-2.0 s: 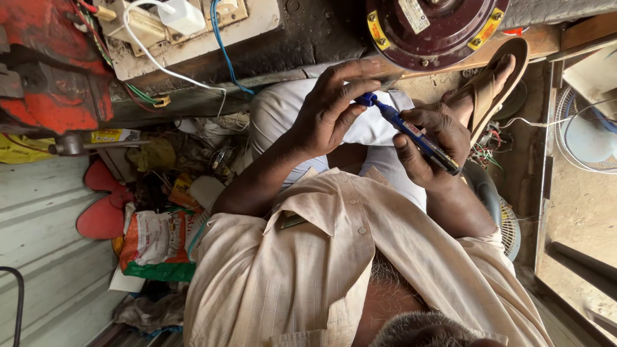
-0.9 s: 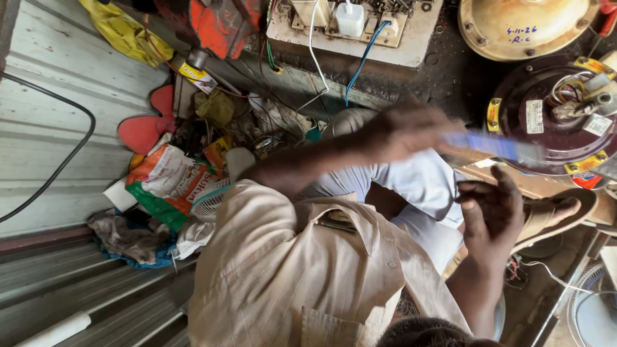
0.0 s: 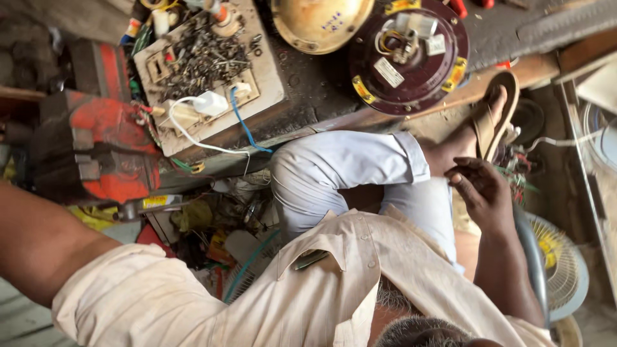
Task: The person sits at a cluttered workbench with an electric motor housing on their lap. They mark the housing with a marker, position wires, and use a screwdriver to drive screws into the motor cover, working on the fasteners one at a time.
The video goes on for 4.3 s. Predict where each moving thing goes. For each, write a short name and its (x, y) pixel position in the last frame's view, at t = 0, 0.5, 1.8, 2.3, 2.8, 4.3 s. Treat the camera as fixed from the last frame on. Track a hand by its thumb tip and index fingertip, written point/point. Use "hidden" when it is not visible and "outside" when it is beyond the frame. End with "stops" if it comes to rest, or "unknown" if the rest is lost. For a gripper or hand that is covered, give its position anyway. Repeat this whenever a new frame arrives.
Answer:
long blue test wire with red and yellow splices: (249, 135) (249, 135) (249, 135) (249, 135) (249, 135) (264, 160)
left hand: (372, 107)/(365, 66) (117, 52)/(44, 20) (382, 92)/(360, 53) unknown
right hand: (455, 177)/(457, 162) (437, 171)/(440, 157) (435, 115)/(441, 110) (440, 120)/(448, 117) (507, 146)/(511, 149) (414, 192)/(412, 180)

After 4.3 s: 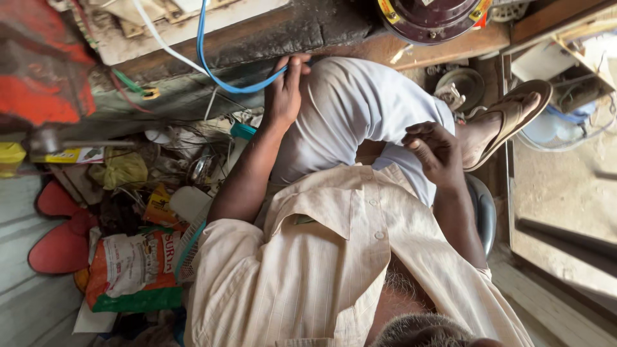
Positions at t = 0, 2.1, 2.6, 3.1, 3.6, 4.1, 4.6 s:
long blue test wire with red and yellow splices: (253, 89) (339, 110) (310, 123) (323, 129) (437, 123) (384, 163) (359, 163)
left hand: (296, 54)/(309, 53) (178, 116)/(195, 117) (162, 106)/(180, 108) (406, 141)/(420, 82) (415, 117)/(425, 89) (312, 160)/(301, 153) (266, 141)/(255, 136)

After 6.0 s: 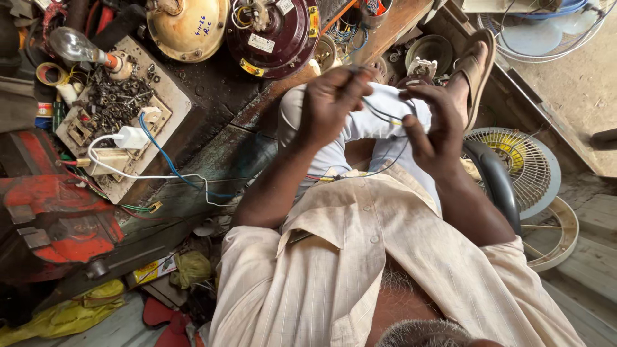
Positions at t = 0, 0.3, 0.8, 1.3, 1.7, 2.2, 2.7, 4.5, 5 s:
long blue test wire with red and yellow splices: (386, 118) (402, 155) (406, 130) (366, 149) (363, 153) (344, 150) (335, 148) (170, 156) (170, 156)
left hand: (363, 76)/(373, 76) (417, 115)/(416, 109) (345, 54)/(350, 60) (368, 71)/(366, 64) (358, 95)/(352, 83) unknown
right hand: (404, 115)/(411, 87) (430, 103)/(432, 85) outside/(503, 19) (354, 54)/(359, 45) (340, 58)/(341, 52) (346, 32)/(325, 26) (348, 37)/(329, 29) unknown

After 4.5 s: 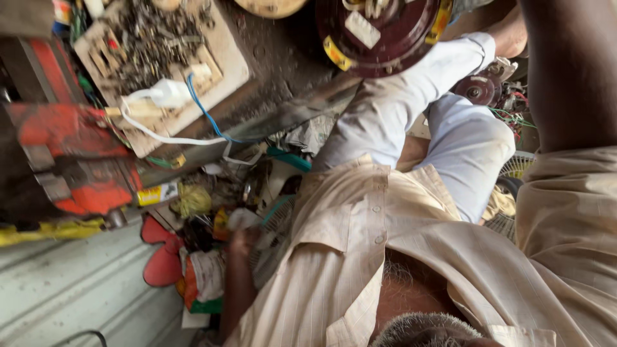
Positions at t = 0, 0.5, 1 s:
left hand: (235, 206)/(246, 205) (303, 121)/(295, 94) (387, 26)/outside

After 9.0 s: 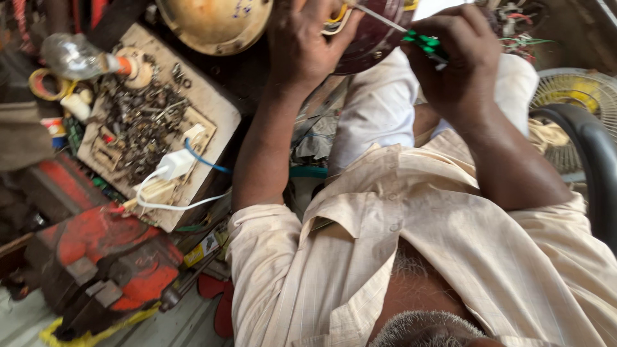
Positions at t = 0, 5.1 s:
right hand: (413, 48)/(419, 33) (424, 29)/outside

